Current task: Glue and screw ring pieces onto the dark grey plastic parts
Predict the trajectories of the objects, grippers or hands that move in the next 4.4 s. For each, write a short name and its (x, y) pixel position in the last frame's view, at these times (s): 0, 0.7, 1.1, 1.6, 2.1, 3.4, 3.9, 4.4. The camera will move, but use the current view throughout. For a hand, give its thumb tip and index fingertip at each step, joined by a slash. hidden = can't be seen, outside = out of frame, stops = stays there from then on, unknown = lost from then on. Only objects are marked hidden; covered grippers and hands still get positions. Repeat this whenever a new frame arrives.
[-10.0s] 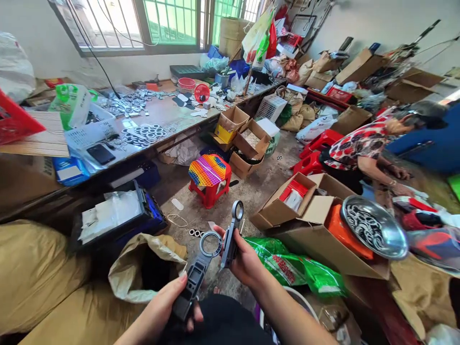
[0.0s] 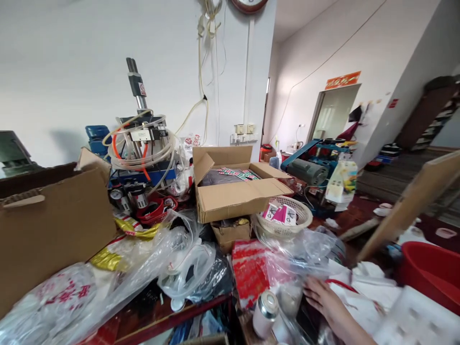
dark grey plastic part with ring end: hidden outside (145, 344) (152, 272) (146, 249) (204, 271) stops
red printed plastic bag: (255, 271) (249, 265) (228, 269) (226, 278) (226, 278) (255, 267) (272, 268) (261, 265)
long clear plastic bag: (140, 271) (140, 271) (140, 271) (129, 259) (116, 260) (186, 224) stops
clear zip bag with red stripe: (190, 273) (190, 273) (190, 273) (200, 270) hidden (181, 270) (180, 268) (181, 260)
right hand: (308, 280)/(308, 278) (258, 251)/(259, 254) (219, 266)/(219, 259) (220, 262)/(219, 268) unknown

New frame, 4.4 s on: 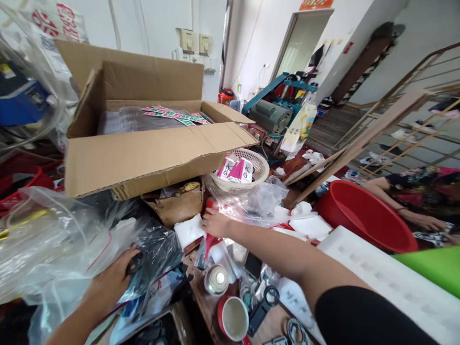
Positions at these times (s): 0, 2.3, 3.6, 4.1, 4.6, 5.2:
clear zip bag with red stripe: (86, 264) (122, 233) stops
crumpled clear plastic bag: (257, 202) (261, 194) stops
right hand: (207, 227)/(206, 228) (254, 206)/(256, 192) (247, 236)/(243, 226) (254, 222)/(252, 222) (242, 216)/(240, 211) (223, 220)/(221, 209)

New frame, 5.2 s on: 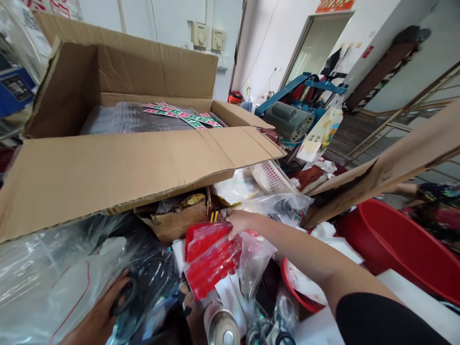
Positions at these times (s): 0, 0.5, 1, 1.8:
red printed plastic bag: (212, 257) (229, 275) (223, 263) (259, 230)
right hand: (230, 241)/(227, 226) (245, 272)/(241, 270) (239, 255)/(233, 249) (274, 223)/(269, 217)

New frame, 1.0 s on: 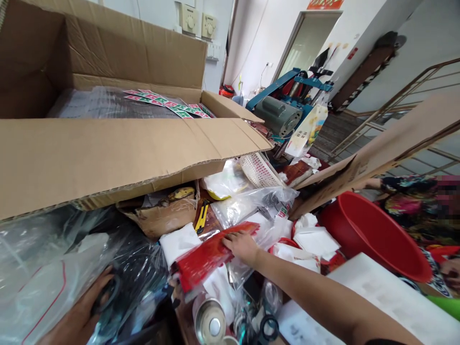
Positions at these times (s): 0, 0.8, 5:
dark grey plastic part with ring end: hidden (108, 295) outside
red printed plastic bag: (212, 256) (247, 221) outside
right hand: (228, 247)/(222, 242) (261, 216)/(257, 210) unknown

